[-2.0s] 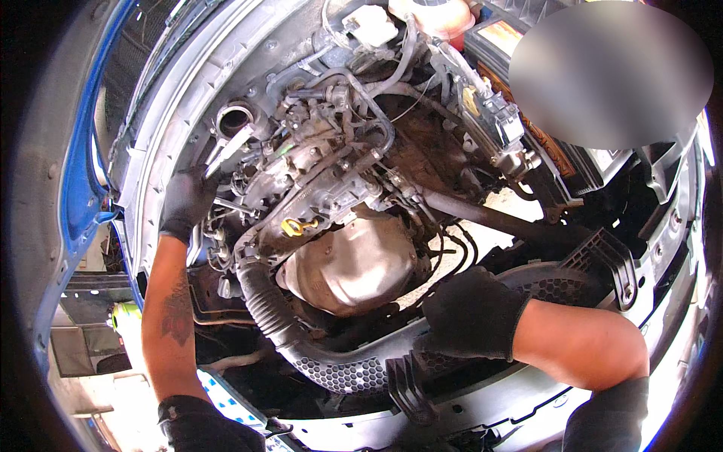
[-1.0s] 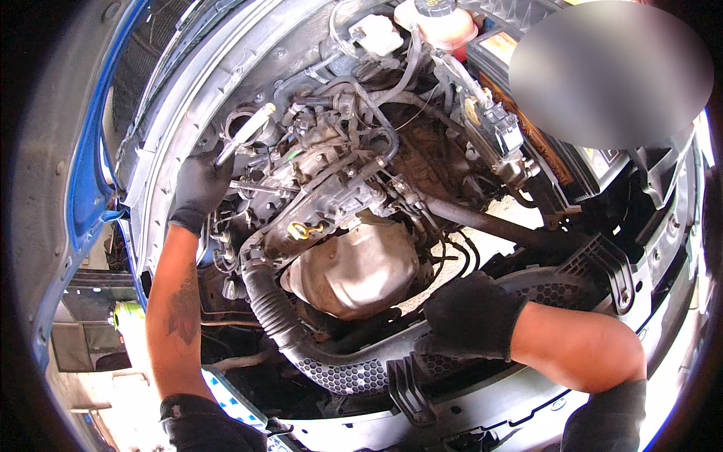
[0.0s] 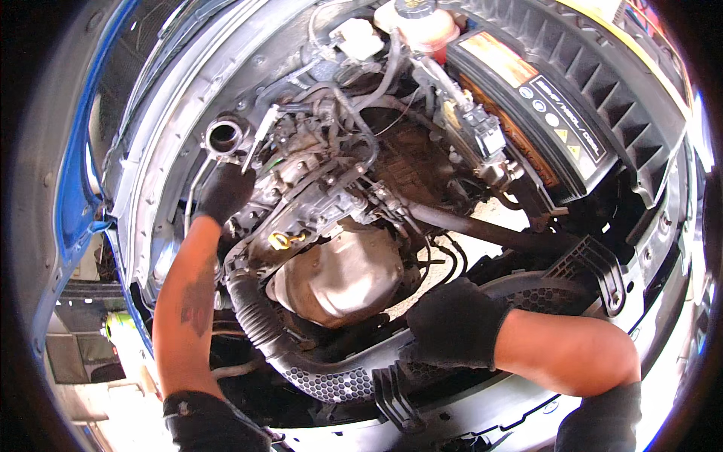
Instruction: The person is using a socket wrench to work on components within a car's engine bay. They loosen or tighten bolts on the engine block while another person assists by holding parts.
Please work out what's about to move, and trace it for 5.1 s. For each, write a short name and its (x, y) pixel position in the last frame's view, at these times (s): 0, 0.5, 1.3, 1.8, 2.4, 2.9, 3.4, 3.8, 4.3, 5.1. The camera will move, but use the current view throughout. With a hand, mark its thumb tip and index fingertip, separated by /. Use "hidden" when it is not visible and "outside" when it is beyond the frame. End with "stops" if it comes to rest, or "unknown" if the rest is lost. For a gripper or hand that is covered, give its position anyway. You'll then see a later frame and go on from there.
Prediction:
chrome ratchet wrench: (259, 138) (284, 107) (313, 106) (273, 232) (293, 112) (307, 115) (307, 115) (307, 115) (301, 124) (419, 335)
socket extension bar: (255, 182) (267, 172) hidden hidden hidden hidden (276, 170) stops
left hand: (246, 176)/(241, 180) (248, 135)/(243, 130) (282, 147)/(274, 146) (284, 180)/(277, 175) (276, 156)/(268, 155) (316, 228)/(300, 200) (325, 242)/(323, 240) (396, 248)/(387, 251) (427, 251)/(423, 250) (421, 254)/(421, 250)
right hand: (409, 355)/(436, 332) (408, 352)/(435, 332) (408, 355)/(440, 332) (405, 353)/(433, 332) (406, 355)/(433, 333) (416, 347)/(439, 315) (417, 341)/(442, 312) (412, 335)/(426, 304) (291, 132)/(292, 128) (402, 341)/(384, 323)

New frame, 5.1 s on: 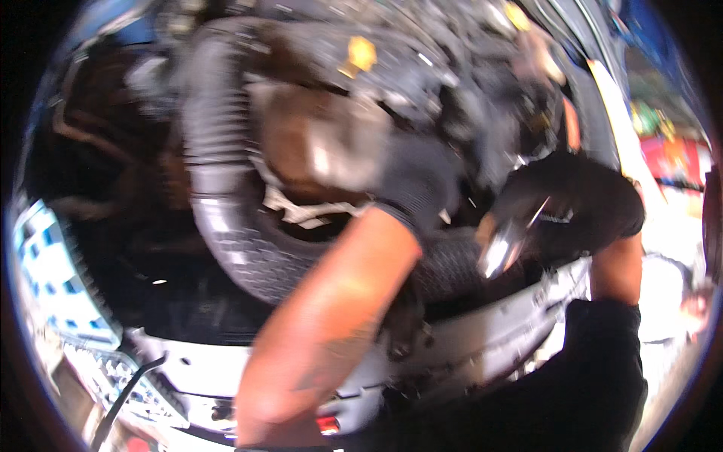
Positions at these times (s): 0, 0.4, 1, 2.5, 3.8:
chrome ratchet wrench: (517, 232) (480, 331) (496, 330) stops
left hand: (429, 169)/(424, 167) (426, 166)/(409, 155) (427, 172)/(413, 162) (438, 175)/(433, 171) (439, 173)/(433, 169)
right hand: (517, 231)/(486, 209) (487, 331)/(474, 321) (464, 94)/(460, 59) (387, 1)/outside outside

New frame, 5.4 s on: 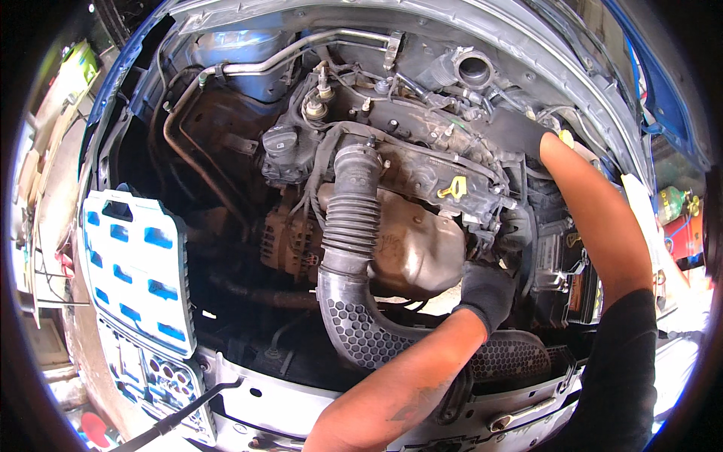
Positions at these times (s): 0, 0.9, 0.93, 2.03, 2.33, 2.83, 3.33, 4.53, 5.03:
socket extension bar: hidden hidden hidden (479, 142) (481, 139) (478, 142) (480, 139) (489, 129) (480, 132)

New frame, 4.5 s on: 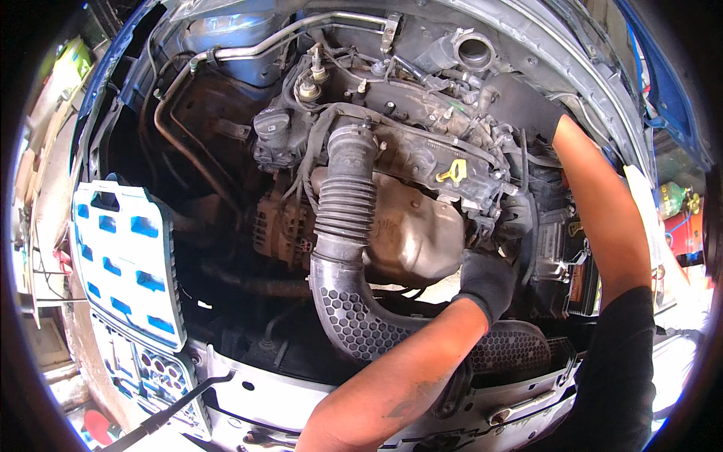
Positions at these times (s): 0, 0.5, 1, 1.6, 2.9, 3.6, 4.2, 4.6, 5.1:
socket extension bar: (483, 111) (474, 113) hidden hidden (476, 120) (460, 114) (446, 110) (446, 110) (461, 108)
left hand: (497, 281)/(493, 273) (496, 283)/(493, 274) (498, 281)/(495, 273) (498, 279)/(494, 269) (497, 279)/(494, 272) (495, 265)/(490, 247) (461, 199)/(451, 197) (428, 116)/(440, 107) (459, 120)/(456, 121)
right hand: (475, 109)/(479, 103) (476, 112)/(481, 106) (488, 114)/(481, 104) (473, 112)/(494, 113) (477, 120)/(473, 102) (488, 219)/(494, 198) (491, 228)/(501, 228) (469, 245)/(477, 243) (457, 255)/(467, 250)

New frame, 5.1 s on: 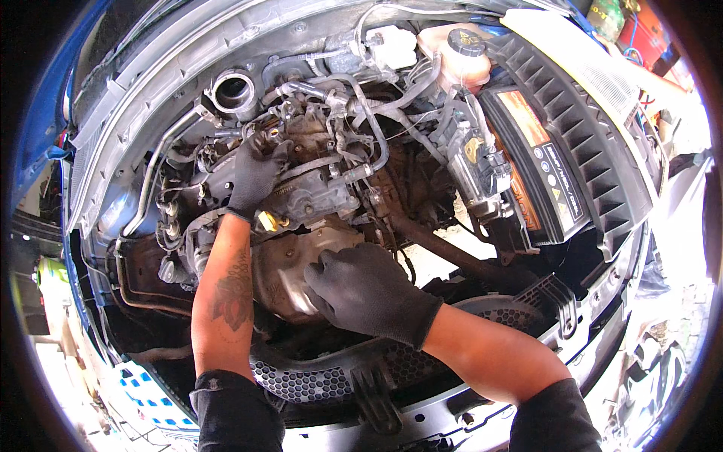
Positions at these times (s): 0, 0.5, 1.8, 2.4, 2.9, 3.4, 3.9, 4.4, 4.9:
right hand: (315, 294)/(326, 282) (355, 307)/(357, 296) (357, 307)/(358, 300) (357, 306)/(359, 297) (356, 308)/(359, 297) (356, 309)/(360, 300) (356, 309)/(358, 299) (355, 307)/(356, 303) (356, 309)/(359, 297)

